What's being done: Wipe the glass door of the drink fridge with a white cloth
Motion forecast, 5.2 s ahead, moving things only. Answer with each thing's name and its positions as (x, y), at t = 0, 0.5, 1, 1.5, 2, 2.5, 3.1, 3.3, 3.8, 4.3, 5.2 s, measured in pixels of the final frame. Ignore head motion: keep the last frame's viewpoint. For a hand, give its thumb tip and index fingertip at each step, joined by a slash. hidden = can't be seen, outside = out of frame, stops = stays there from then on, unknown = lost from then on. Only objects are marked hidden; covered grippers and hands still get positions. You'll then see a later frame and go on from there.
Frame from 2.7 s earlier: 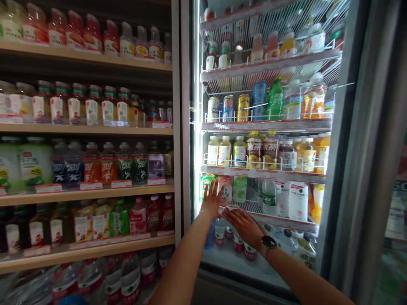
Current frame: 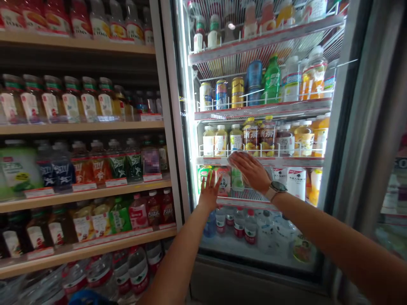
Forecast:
white cloth: (233, 158) (224, 198) (226, 165) (219, 179) (210, 195) (202, 174) (207, 197) (207, 167) (211, 186) (228, 177) (237, 192)
left hand: (219, 207)/(220, 176) (219, 207)/(220, 176) (219, 206)/(220, 176) (206, 204)/(198, 176) (201, 209)/(197, 176) (202, 208)/(198, 177) (201, 208)/(198, 178) (202, 208)/(197, 177) (202, 207)/(197, 178) (215, 203)/(202, 176) (232, 196)/(228, 164)
right hand: (243, 171)/(230, 160) (239, 208)/(222, 200) (237, 175)/(224, 165) (230, 191)/(215, 182) (218, 204)/(205, 200) (211, 184)/(197, 175) (215, 204)/(202, 200) (217, 176)/(204, 169) (219, 192)/(205, 185) (238, 193)/(222, 187) (248, 202)/(234, 194)

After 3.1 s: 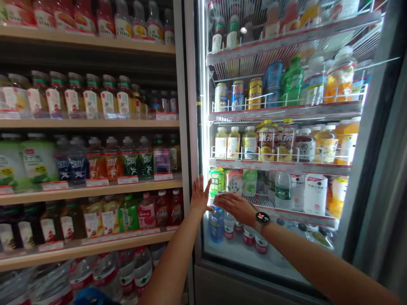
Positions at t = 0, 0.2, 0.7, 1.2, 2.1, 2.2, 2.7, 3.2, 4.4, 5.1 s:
white cloth: (219, 199) (221, 168) (224, 188) (243, 180) (252, 196) (250, 189) (252, 176) (251, 197) (259, 208) (301, 173)
left hand: (211, 210)/(209, 179) (212, 210)/(209, 179) (212, 210)/(208, 179) (227, 206)/(215, 177) (245, 200)/(243, 166) (246, 201)/(243, 166) (247, 202)/(243, 166) (244, 198)/(243, 167) (246, 200)/(243, 168) (246, 201)/(242, 168)
right hand: (228, 207)/(214, 202) (231, 178)/(219, 170) (232, 195)/(219, 187) (254, 197)/(237, 190) (264, 208)/(250, 198) (264, 199)/(250, 190) (259, 189)/(250, 175) (262, 209)/(249, 198) (275, 219)/(257, 210) (299, 187)/(296, 172)

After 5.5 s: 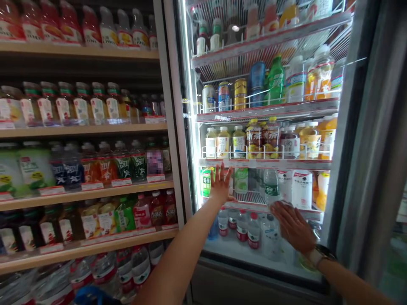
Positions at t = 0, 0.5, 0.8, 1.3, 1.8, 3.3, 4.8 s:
white cloth: (277, 208) (235, 166) (226, 170) (218, 201) (217, 153) (211, 188) (211, 182)
left hand: (235, 200)/(230, 168) (235, 200)/(229, 169) (220, 195)/(203, 167) (214, 199)/(202, 169) (215, 200)/(202, 169) (212, 199)/(202, 171) (212, 200)/(202, 172)
right hand: (284, 221)/(273, 210) (246, 180)/(234, 168) (236, 182)/(224, 170) (231, 209)/(214, 203) (223, 167)/(212, 155) (219, 200)/(207, 190) (217, 194)/(207, 183)

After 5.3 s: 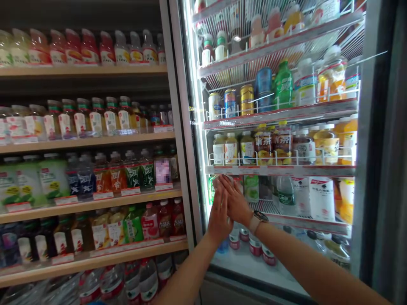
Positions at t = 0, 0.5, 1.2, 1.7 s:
white cloth: (218, 183) (237, 190) (231, 173) (220, 188)
left hand: (230, 212)/(223, 190) (246, 201)/(231, 181) (239, 175)/(231, 161) (230, 193)/(224, 180)
right hand: (224, 197)/(217, 180) (255, 186)/(247, 173) stops

